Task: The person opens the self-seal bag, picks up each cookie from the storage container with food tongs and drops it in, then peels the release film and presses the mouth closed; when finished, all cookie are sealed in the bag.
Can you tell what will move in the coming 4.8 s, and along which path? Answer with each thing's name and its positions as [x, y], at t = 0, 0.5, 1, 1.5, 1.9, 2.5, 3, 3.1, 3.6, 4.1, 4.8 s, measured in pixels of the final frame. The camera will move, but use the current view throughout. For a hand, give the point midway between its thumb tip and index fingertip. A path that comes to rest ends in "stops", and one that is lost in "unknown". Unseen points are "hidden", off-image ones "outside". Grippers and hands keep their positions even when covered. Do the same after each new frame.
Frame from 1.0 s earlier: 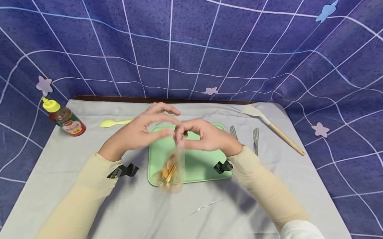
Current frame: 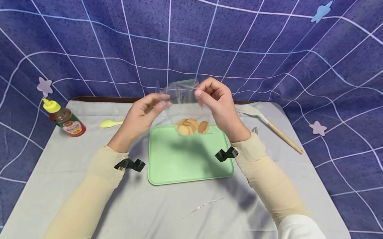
clear self-seal bag of cookies: [184, 110] [179, 104] [177, 98] [177, 100] [176, 101] [177, 105] [177, 107] [176, 107] [178, 108] [177, 111] [156, 123]
left hand: [162, 101] [151, 91] [148, 86] [143, 87] [147, 88] [149, 91] [151, 91] [151, 90] [152, 91] [147, 94] [124, 109]
right hand: [193, 93] [200, 90] [201, 84] [202, 87] [198, 86] [198, 90] [199, 93] [199, 93] [201, 93] [199, 93] [180, 107]

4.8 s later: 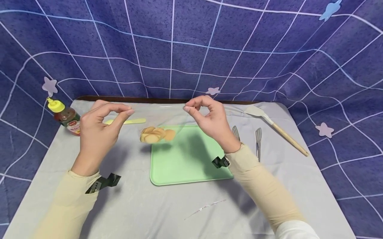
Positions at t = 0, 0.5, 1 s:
clear self-seal bag of cookies: [159, 123] [134, 151] [132, 167]
left hand: [126, 110] [102, 142] [102, 149]
right hand: [183, 108] [165, 138] [154, 148]

